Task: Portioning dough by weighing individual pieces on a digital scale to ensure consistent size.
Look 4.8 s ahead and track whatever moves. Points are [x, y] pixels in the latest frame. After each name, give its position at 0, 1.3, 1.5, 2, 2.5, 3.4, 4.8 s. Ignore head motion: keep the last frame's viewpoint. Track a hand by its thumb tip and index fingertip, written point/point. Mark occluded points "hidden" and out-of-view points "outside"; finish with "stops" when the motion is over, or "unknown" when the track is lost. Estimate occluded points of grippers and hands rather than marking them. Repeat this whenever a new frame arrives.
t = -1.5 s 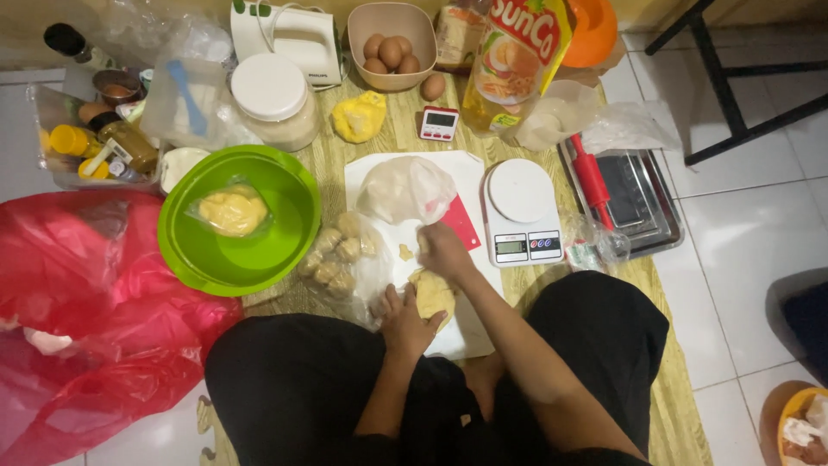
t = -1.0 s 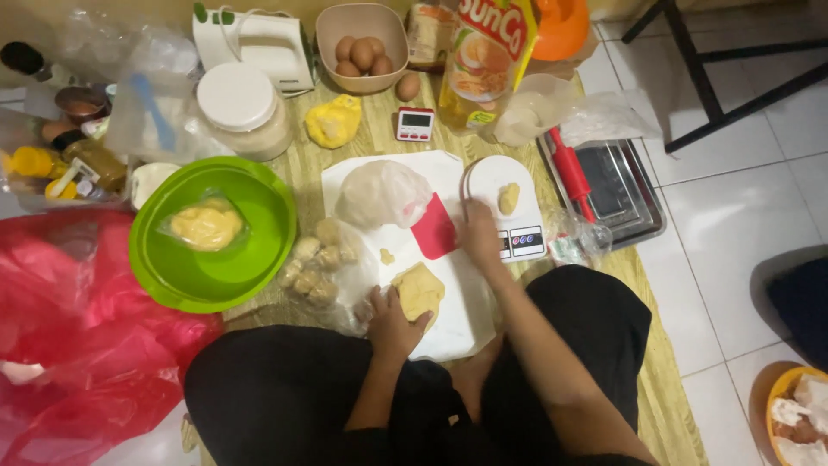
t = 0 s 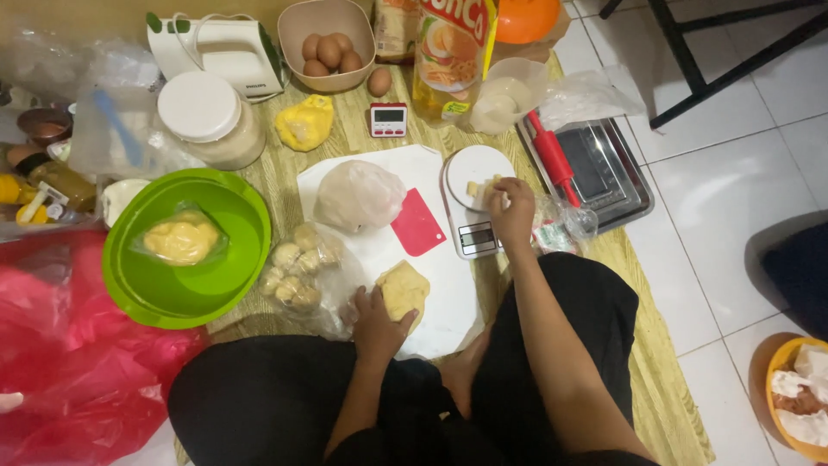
small dough portion: [493, 192] [474, 181] [473, 194] [409, 264] [409, 267] [465, 220] [478, 183]
left hand: [417, 311]/[375, 288] [419, 310]/[377, 285] [415, 310]/[376, 283] [422, 313]/[405, 282] [422, 314]/[402, 275] [420, 311]/[399, 275] [424, 288]/[394, 271]
right hand: [497, 194]/[494, 190] [468, 194]/[482, 176] [482, 193]/[475, 175] [412, 273]/[397, 262] [407, 274]/[403, 264] [462, 211]/[455, 206] [408, 274]/[406, 268]

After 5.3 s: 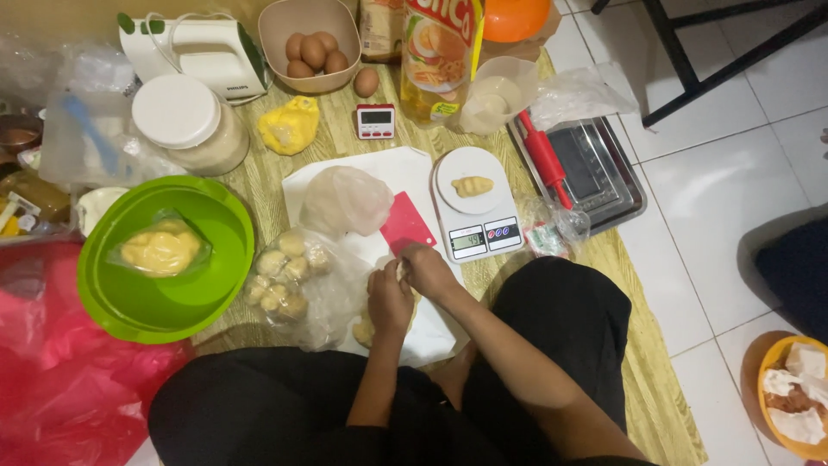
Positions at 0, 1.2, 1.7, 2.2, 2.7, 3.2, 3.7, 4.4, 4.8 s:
large yellow dough lump: [386, 303] [392, 295] [396, 293] [401, 300] [379, 319] stops
small dough portion: [472, 186] [472, 186] [464, 183] [490, 204] [443, 266] [444, 267] [440, 274] [444, 269] [434, 259]
left hand: [404, 286]/[397, 264] [411, 277]/[401, 268] [413, 278]/[403, 265] [399, 314]/[402, 296] [349, 337]/[351, 323] [328, 332]/[325, 313] [328, 332]/[336, 327] [328, 335]/[330, 315] [329, 334]/[330, 314]
right hand: [408, 270]/[401, 263] [513, 189]/[508, 179] [470, 195]/[469, 166] [483, 205]/[486, 189] [444, 233]/[435, 256] [457, 237]/[424, 242] [444, 238]/[437, 265] [450, 236]/[438, 262] [455, 234]/[423, 238]

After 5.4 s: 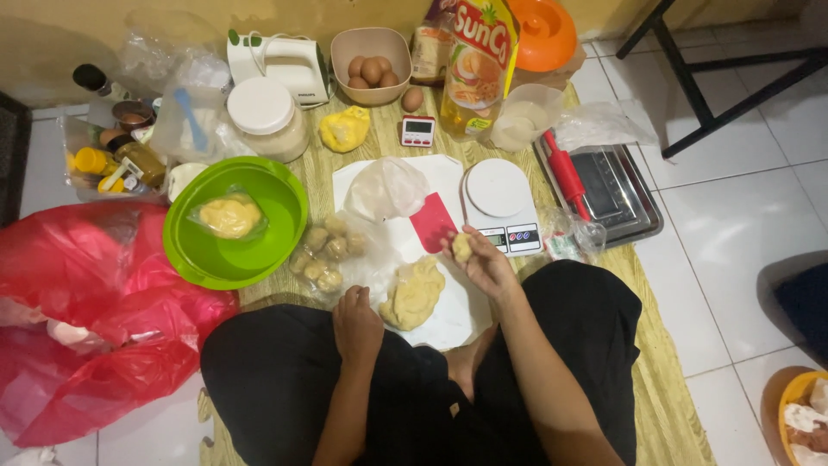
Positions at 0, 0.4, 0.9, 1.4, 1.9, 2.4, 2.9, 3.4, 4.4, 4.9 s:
small dough portion: [461, 249] [478, 257] [468, 252] [392, 293] hidden hidden hidden hidden hidden hidden
red plastic dough scraper: [433, 223] [433, 223] [433, 223] [433, 223] [433, 223] [433, 224] [433, 224] [427, 258] [418, 261] [418, 261]
left hand: [364, 308]/[368, 291] [363, 307]/[368, 291] [366, 305]/[369, 287] [360, 293]/[365, 273] [377, 310]/[365, 291] [388, 295]/[380, 279] [432, 312]/[417, 274] [428, 313]/[394, 278] [434, 315]/[412, 271] [434, 315]/[409, 271]
right hand: [471, 236]/[466, 228] [492, 224]/[479, 245] [491, 228]/[458, 233] [383, 270]/[378, 269] [400, 281]/[395, 277] [436, 243]/[444, 231] [432, 243]/[449, 219] [440, 279]/[446, 269] [433, 279]/[429, 267] [426, 279]/[425, 265]

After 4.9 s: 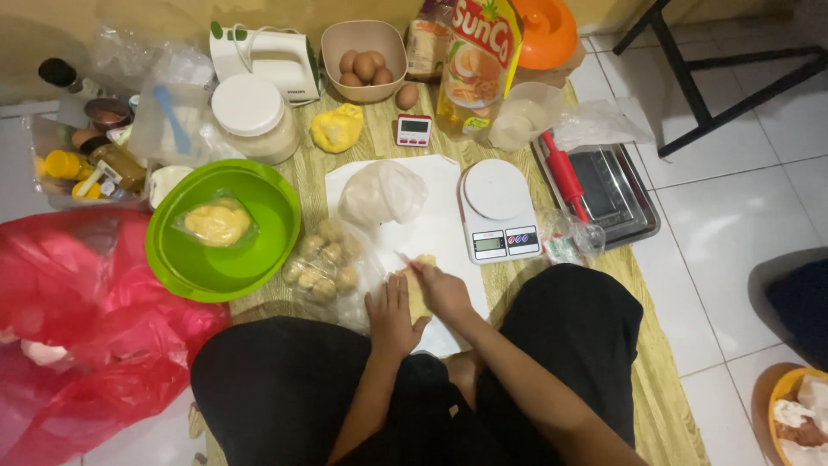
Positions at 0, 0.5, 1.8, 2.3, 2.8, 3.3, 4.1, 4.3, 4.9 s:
small dough portion: hidden hidden hidden hidden [431, 273] [481, 243] [460, 261] [453, 268] [442, 263]
red plastic dough scraper: [413, 265] [436, 252] [415, 224] stops
left hand: [429, 320]/[403, 276] [428, 319]/[402, 277] [427, 319]/[401, 277] [428, 318]/[400, 278] [424, 312]/[422, 282] stops
right hand: [421, 284]/[419, 269] [435, 265]/[441, 259] [436, 274]/[435, 259] [442, 261]/[442, 258] [418, 287]/[418, 265] [482, 236]/[485, 237] [459, 259]/[453, 241] [441, 256]/[440, 273] [437, 265]/[429, 257]

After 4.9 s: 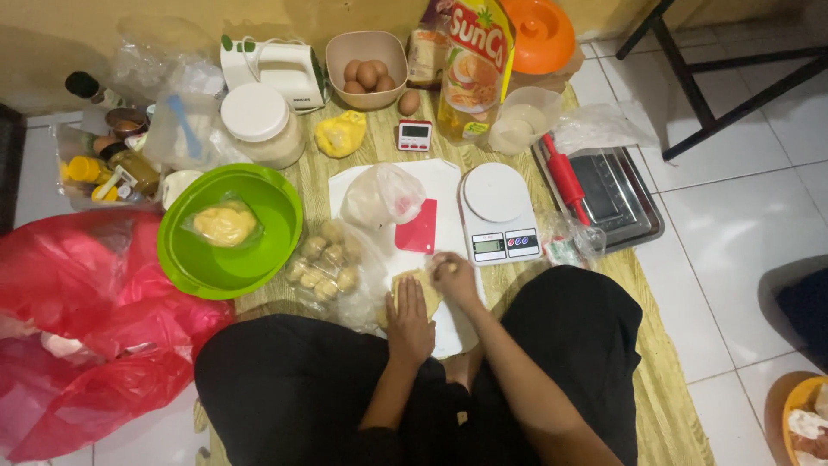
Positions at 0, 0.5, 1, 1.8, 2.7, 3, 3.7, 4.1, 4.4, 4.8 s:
small dough portion: [444, 267] [476, 261] [477, 269] [479, 283] [496, 195] stops
left hand: [432, 321]/[417, 281] [432, 321]/[416, 282] [440, 318]/[435, 284] stops
right hand: [438, 268]/[430, 260] [464, 253]/[461, 250] [440, 295]/[441, 289] [472, 270]/[463, 270] [500, 194]/[510, 188] [533, 201]/[529, 202] [504, 215]/[501, 211] [439, 309]/[438, 311] [443, 305]/[443, 305] [484, 240]/[483, 234]

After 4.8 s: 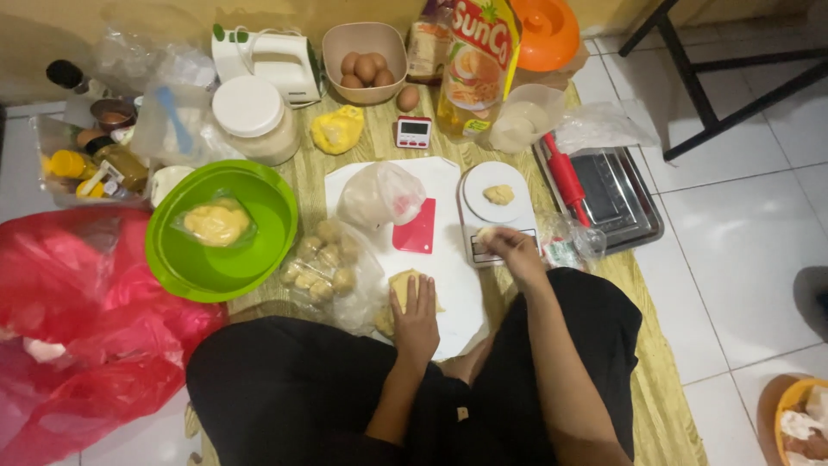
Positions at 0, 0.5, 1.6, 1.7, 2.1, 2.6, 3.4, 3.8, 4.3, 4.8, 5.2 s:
small dough portion: [498, 194] [498, 193] [500, 196] [500, 196] [493, 191] [483, 242] [455, 265] [460, 279] [457, 278] [431, 304] [358, 288]
left hand: [430, 310]/[432, 279] [429, 312]/[432, 282] [432, 312]/[432, 282] [432, 312]/[431, 281] [433, 313]/[431, 281] [434, 310]/[430, 279] [364, 304]/[364, 314] [320, 309]/[323, 296] [353, 298]/[356, 289] [372, 302]/[370, 291] [338, 309]/[334, 297]
right hand: [486, 241]/[484, 234] [485, 225]/[492, 191] [446, 309]/[445, 309] [447, 309]/[445, 310] [490, 200]/[496, 175] [491, 215]/[477, 234] [464, 249]/[450, 247] [454, 266]/[450, 259] [454, 251]/[455, 264] [425, 281]/[413, 278] [354, 263]/[342, 268]

